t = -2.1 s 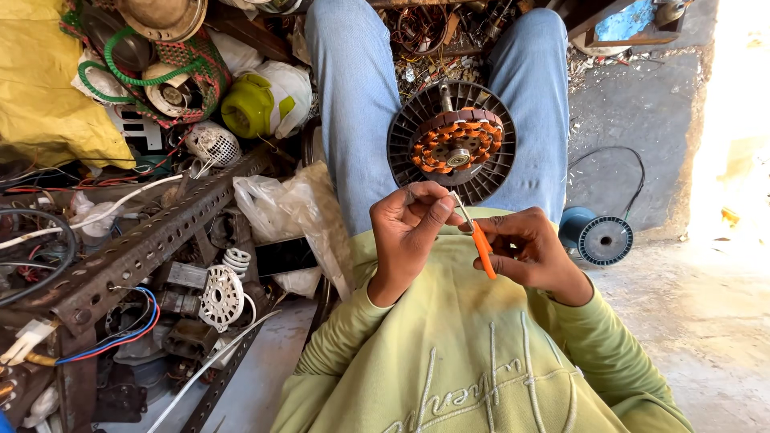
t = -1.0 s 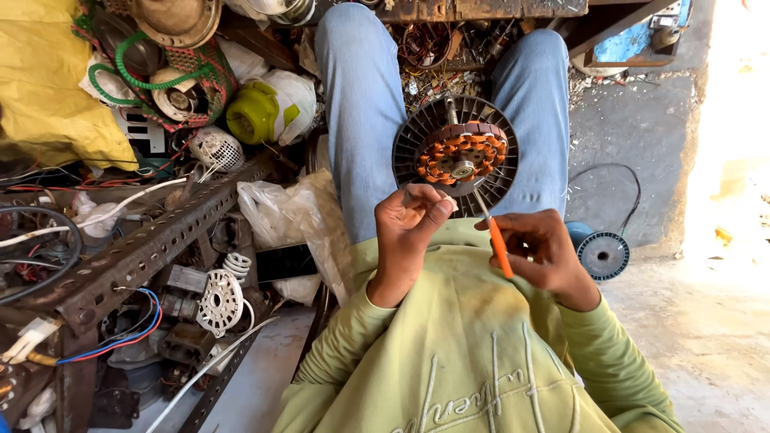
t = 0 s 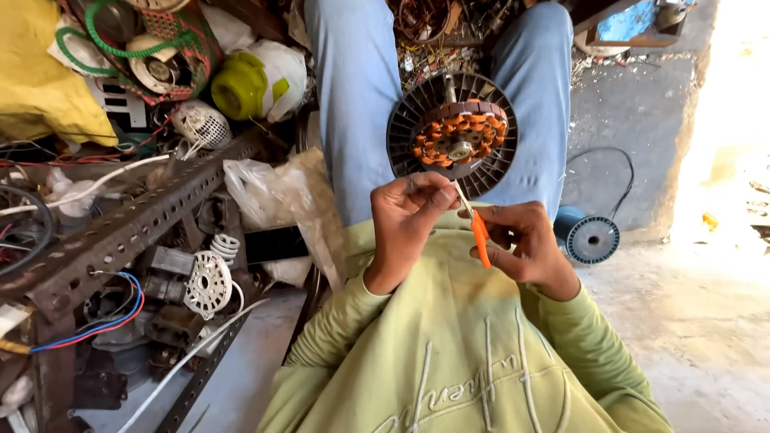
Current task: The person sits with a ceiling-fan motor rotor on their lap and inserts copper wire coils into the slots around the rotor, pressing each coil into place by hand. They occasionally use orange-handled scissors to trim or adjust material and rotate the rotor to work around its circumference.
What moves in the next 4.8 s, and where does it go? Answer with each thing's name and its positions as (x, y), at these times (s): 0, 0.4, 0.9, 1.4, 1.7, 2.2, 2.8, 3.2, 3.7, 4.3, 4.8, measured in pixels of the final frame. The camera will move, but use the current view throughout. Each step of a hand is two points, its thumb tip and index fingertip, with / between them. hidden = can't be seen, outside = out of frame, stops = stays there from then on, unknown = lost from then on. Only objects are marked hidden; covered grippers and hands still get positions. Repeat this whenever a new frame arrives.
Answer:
orange-handled scissors: (476, 229) (476, 229) (478, 221) (499, 167) stops
small white insulation paper piece: (456, 190) (453, 191) (452, 192) (447, 185) (463, 196) (473, 204) (466, 211) (472, 209) (480, 205) (482, 199) (472, 174)
left hand: (448, 193)/(448, 185) (447, 192)/(447, 186) (444, 193)/(445, 189) (439, 188)/(432, 171) (454, 192)/(447, 176) (467, 200)/(449, 188) (463, 205)/(453, 204) (473, 197)/(470, 192) (474, 193)/(471, 201) (478, 193)/(473, 192) (449, 174)/(438, 163)
right hand: (478, 253)/(464, 217) (480, 252)/(466, 222) (484, 235)/(477, 212) (497, 169)/(505, 158) (478, 192)/(472, 191) (482, 205)/(478, 203) (474, 210)/(472, 207) (489, 198)/(487, 186) (493, 207)/(487, 197) (484, 198)/(484, 193) (489, 176)/(494, 172)

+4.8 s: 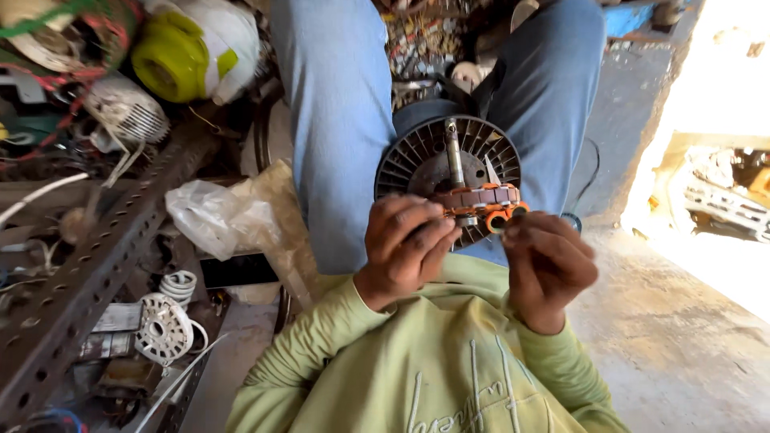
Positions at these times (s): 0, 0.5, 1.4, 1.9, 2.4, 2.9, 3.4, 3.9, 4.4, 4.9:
copper-wound fan rotor with shaft: (467, 202) (456, 182) (453, 181) (450, 182) (444, 180) (427, 172) (425, 175) (443, 179) (440, 170) (448, 186)
small white insulation paper piece: (488, 239) (478, 206) (469, 201) (467, 200) (458, 198) (456, 200) (457, 211) (467, 225) (459, 190) (480, 192)
left hand: (459, 233)/(449, 223) (458, 209)/(439, 193) (457, 216)/(461, 201) (455, 221)/(462, 203) (450, 222)/(457, 199) (437, 206)/(427, 164) (443, 209)/(424, 145) (452, 212)/(427, 157) (451, 201)/(435, 157) (471, 206)/(464, 159)
right hand: (504, 235)/(512, 234) (489, 200)/(487, 201) (482, 200)/(478, 198) (478, 194)/(477, 194) (473, 192)/(467, 187) (467, 197)/(464, 188) (461, 208)/(481, 197) (473, 224)/(501, 218) (467, 208)/(490, 208) (490, 216)/(502, 203)

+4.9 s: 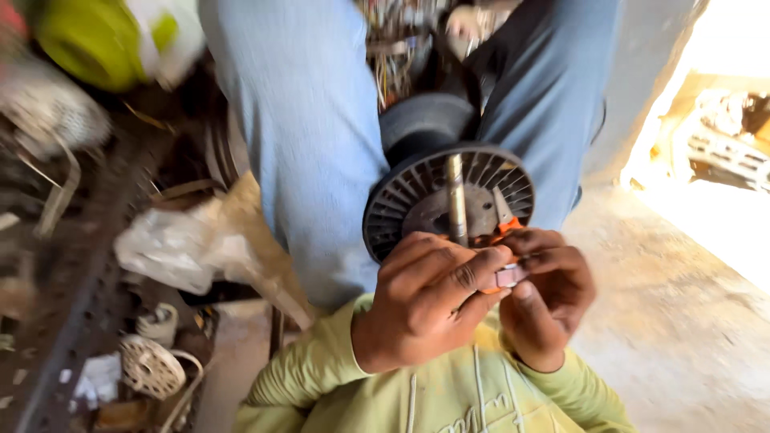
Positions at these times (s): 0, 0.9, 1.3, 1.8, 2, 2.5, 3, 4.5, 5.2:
orange-handled scissors: (507, 219) (507, 219) (507, 219) (507, 219) (507, 219) (507, 219) (507, 219) (496, 265) (531, 232)
copper-wound fan rotor with shaft: (472, 262) (499, 287) (495, 297) (500, 305) (507, 310) (512, 332) (493, 296) stops
small white insulation paper piece: hidden hidden hidden (506, 216) (516, 225) (523, 235) (507, 227) (407, 270) (456, 275)
left hand: (501, 286)/(497, 249) (506, 288)/(488, 263) (504, 295)/(487, 270) (493, 306)/(470, 271) (489, 316)/(471, 276) (474, 342)/(458, 320) (492, 362)/(491, 357) (400, 271)/(397, 266) (457, 270)/(440, 268)
right hand: (520, 288)/(532, 269) (479, 20)/outside (529, 6)/(532, 1) (519, 222)/(528, 218) (530, 227)/(533, 220) (535, 236)/(536, 235) (525, 228)/(523, 225) (498, 277)/(510, 249) (520, 251)/(525, 221)

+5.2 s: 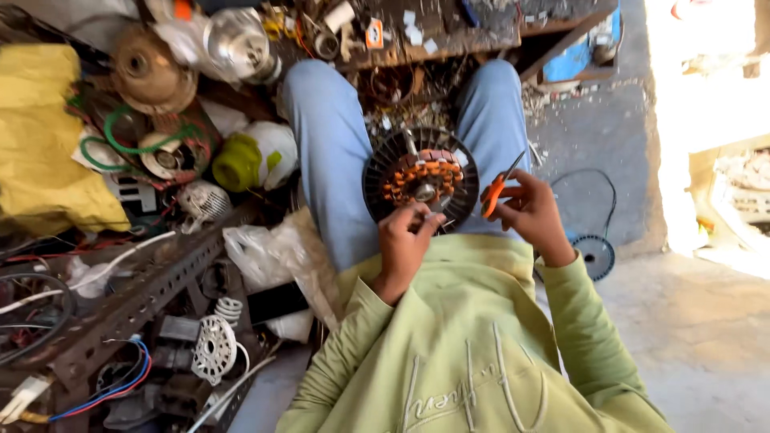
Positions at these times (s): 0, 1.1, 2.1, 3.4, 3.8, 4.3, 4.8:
orange-handled scissors: (497, 191) (460, 253) (464, 250) (470, 242) (493, 181) stops
small white insulation paper piece: (438, 218) (431, 215) (437, 218) (433, 215) (419, 210) (437, 218) (458, 234)
left hand: (438, 214)/(426, 213) (424, 221)/(419, 219) (422, 219)/(417, 215) (420, 212)/(419, 208) (413, 210)/(412, 204) (431, 223)/(429, 220) (447, 233)/(439, 229)
right hand: (491, 206)/(493, 186) (459, 279)/(442, 237) (462, 270)/(447, 241) (463, 262)/(450, 239) (488, 191)/(489, 175) (471, 208)/(464, 208) (475, 229)/(469, 227)

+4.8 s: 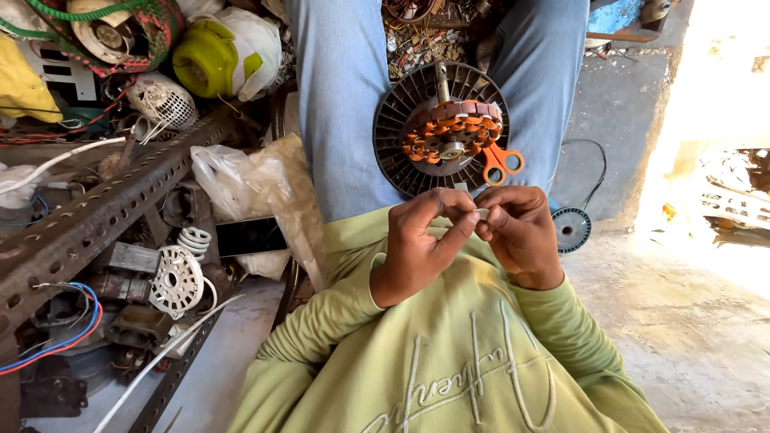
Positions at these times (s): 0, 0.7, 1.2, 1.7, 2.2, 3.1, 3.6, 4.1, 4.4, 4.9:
copper-wound fan rotor with shaft: (451, 132) (451, 132) (451, 132) (451, 132) (451, 132) (460, 145) stops
small white insulation paper piece: (480, 214) (471, 217) (477, 206) (469, 202) (463, 185) (478, 138) (467, 140) (460, 135) (459, 134) (454, 128)
left hand: (474, 212)/(467, 206) (463, 216)/(452, 212) (477, 211)/(470, 204) (463, 197)/(464, 200) (456, 179)/(454, 183) (442, 150)/(437, 129) (442, 158)/(451, 143) (443, 158)/(455, 142) stops
right hand: (495, 211)/(486, 207) (470, 220)/(474, 213) (484, 209)/(482, 201) (477, 206)/(474, 195) (463, 190)/(469, 180) (486, 131)/(488, 137) (480, 138)/(474, 133) (470, 136)/(468, 130) (467, 136)/(466, 130) (466, 128)/(458, 121)

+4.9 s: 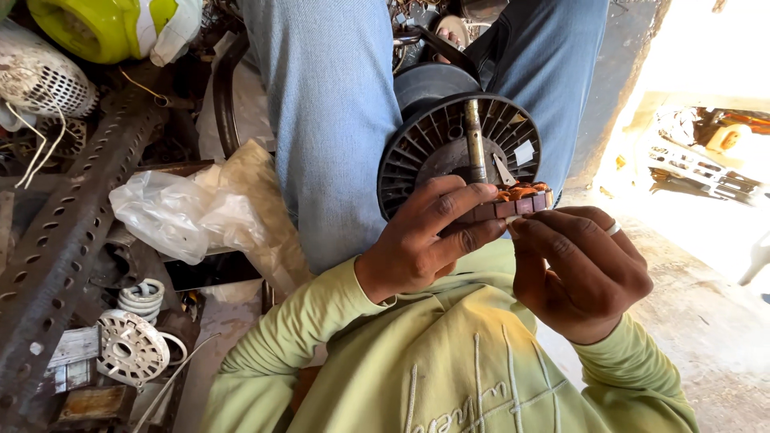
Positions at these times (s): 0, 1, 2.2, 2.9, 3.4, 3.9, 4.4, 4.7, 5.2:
copper-wound fan rotor with shaft: (491, 203) (476, 198) (500, 195) (491, 202) (506, 210) (530, 222) stops
small white insulation paper square: (523, 153) (523, 153) (523, 153) (523, 153) (523, 153) (536, 170) (550, 176) (549, 190) (542, 181)
left hand: (473, 233)/(505, 222) (479, 213)/(466, 141) (512, 221)/(484, 146) (511, 221)/(490, 171) (518, 232)/(504, 169) (542, 243)/(551, 187) (523, 312)/(521, 302) stops
right hand: (527, 220)/(521, 217) (514, 218)/(510, 209) (537, 234)/(582, 210) (532, 239)/(581, 230) (579, 219)/(602, 207) (557, 181)/(567, 157) (567, 174)/(571, 170) (573, 177)/(573, 173) (556, 180)/(565, 173)

